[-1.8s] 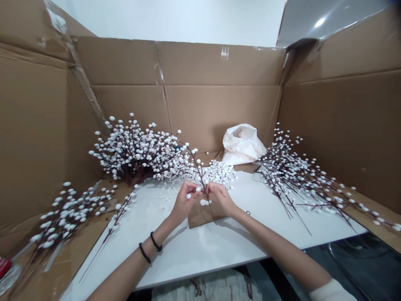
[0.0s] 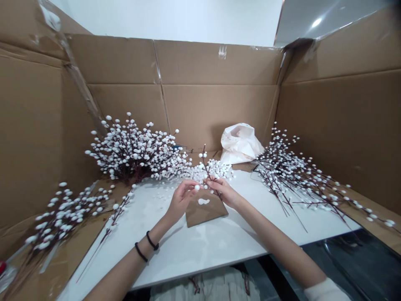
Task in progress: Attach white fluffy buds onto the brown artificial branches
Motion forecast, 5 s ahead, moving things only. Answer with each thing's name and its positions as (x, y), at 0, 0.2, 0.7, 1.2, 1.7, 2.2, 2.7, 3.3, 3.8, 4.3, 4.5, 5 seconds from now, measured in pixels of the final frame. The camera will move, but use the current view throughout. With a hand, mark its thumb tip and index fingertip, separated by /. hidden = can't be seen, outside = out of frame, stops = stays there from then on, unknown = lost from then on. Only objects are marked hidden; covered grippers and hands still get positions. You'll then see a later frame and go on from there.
brown branch with white buds: (212, 180) (211, 181) (210, 182) (210, 182) (209, 182) (209, 183) (209, 183) (207, 185) (225, 173) (222, 175) (218, 176) (218, 177)
left hand: (197, 189)/(197, 186) (197, 189)/(199, 187) (196, 188)/(197, 185) (197, 188)/(197, 186) (196, 187)/(197, 185) (197, 189)/(197, 187) (197, 190)/(198, 188) (197, 190)/(199, 189) (186, 180)/(189, 173) (194, 185)/(195, 187) (194, 187)/(195, 187) (198, 184)/(199, 185)
right hand: (207, 184)/(209, 185) (207, 184)/(212, 187) (206, 185)/(213, 188) (205, 186)/(209, 190) (206, 186)/(208, 190) (204, 188)/(206, 190) (204, 188)/(206, 191) (204, 189)/(206, 192) (219, 168)/(219, 170) (216, 170)/(217, 172) (213, 173)/(215, 175) (212, 173)/(216, 175)

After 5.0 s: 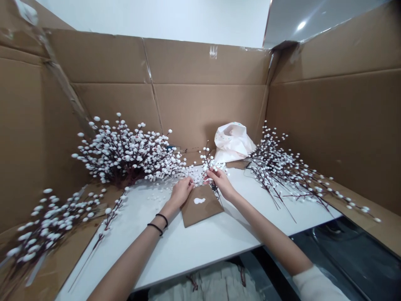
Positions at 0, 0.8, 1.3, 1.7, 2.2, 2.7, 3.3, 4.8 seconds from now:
brown branch with white buds: (212, 176) (212, 187) (215, 191) (218, 193) stops
left hand: (193, 184)/(194, 184) (202, 182)/(204, 179) (204, 183)/(206, 182) (197, 180)/(197, 173) (199, 182)/(195, 180) (199, 182)/(195, 181) (199, 183)/(196, 182) (199, 185)/(197, 186)
right hand: (206, 172)/(210, 173) (213, 166)/(205, 174) (208, 174)/(202, 177) (206, 178)/(204, 183) (205, 179)/(203, 180) (204, 181)/(204, 182) (204, 182)/(207, 184) (203, 184)/(206, 185)

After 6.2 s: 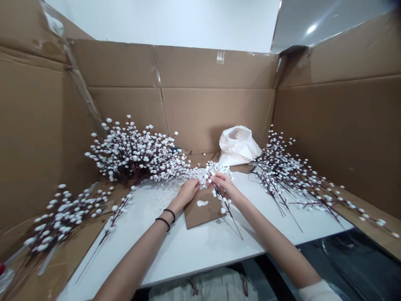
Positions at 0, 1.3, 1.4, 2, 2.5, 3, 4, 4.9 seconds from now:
brown branch with white buds: (221, 196) (220, 199) (220, 199) (219, 200) (218, 199) (220, 198) (224, 211) (229, 210)
left hand: (199, 186)/(200, 187) (199, 184)/(203, 192) (199, 184)/(203, 192) (199, 185)/(202, 192) (198, 182)/(201, 191) (200, 181)/(203, 191) (209, 187)/(208, 194) (205, 189)/(200, 185)
right hand: (211, 179)/(210, 180) (206, 187)/(208, 188) (206, 187)/(208, 188) (204, 187)/(207, 189) (205, 185)/(208, 188) (216, 170)/(207, 177) (209, 179)/(209, 183) (208, 187)/(212, 191)

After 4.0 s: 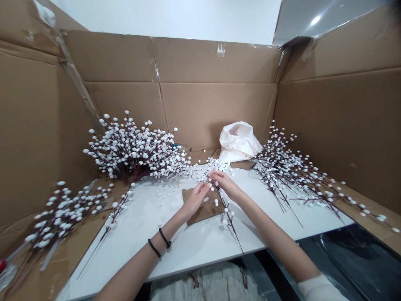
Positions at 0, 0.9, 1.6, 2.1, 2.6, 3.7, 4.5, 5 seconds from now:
left hand: (209, 184)/(209, 191) (205, 186)/(200, 182) (205, 186)/(199, 184) (204, 185)/(198, 184) (204, 185)/(199, 185) (205, 183)/(202, 176) unknown
right hand: (209, 176)/(210, 180) (209, 184)/(213, 187) (207, 184)/(211, 188) (206, 181)/(209, 187) (206, 180)/(206, 185) (209, 175)/(211, 181) (247, 166)/(244, 175) (292, 181)/(295, 185)

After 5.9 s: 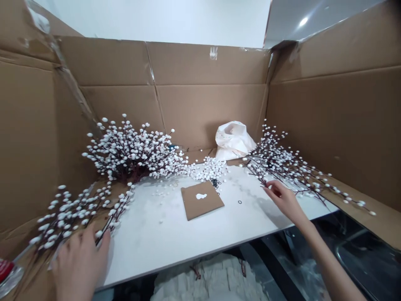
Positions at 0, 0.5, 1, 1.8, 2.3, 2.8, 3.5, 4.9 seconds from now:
brown branch with white buds: (261, 180) (206, 168) (191, 190) (189, 185) (187, 196) (187, 188) (194, 180) (198, 183)
left hand: (103, 230)/(93, 226) (197, 179)/(202, 174) (198, 180)/(201, 177) (167, 176)/(167, 174) (161, 176)/(157, 179) (159, 176)/(156, 179) (174, 177)/(171, 184) (174, 178)/(176, 182)
right hand: (265, 189)/(266, 189) (213, 172)/(212, 172) (208, 188)/(208, 187) (210, 185)/(211, 186) (205, 192)/(207, 193) (207, 185)/(208, 187) (217, 178)/(219, 177) (221, 173)/(221, 177)

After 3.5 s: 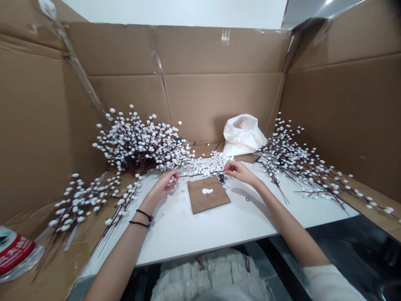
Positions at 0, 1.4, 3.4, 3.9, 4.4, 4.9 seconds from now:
brown branch with white buds: (200, 174) (204, 177) (226, 173) (216, 151) (200, 145) (197, 164)
left hand: (180, 170)/(177, 177) (180, 171)/(182, 175) (182, 173)/(183, 175) (183, 166)/(183, 178) (195, 172)/(195, 173) (192, 170)/(192, 173)
right hand: (225, 173)/(226, 172) (228, 169)/(228, 172) (242, 161)/(247, 165) (235, 153)/(233, 161) (207, 156)/(208, 165) (202, 172)/(200, 182)

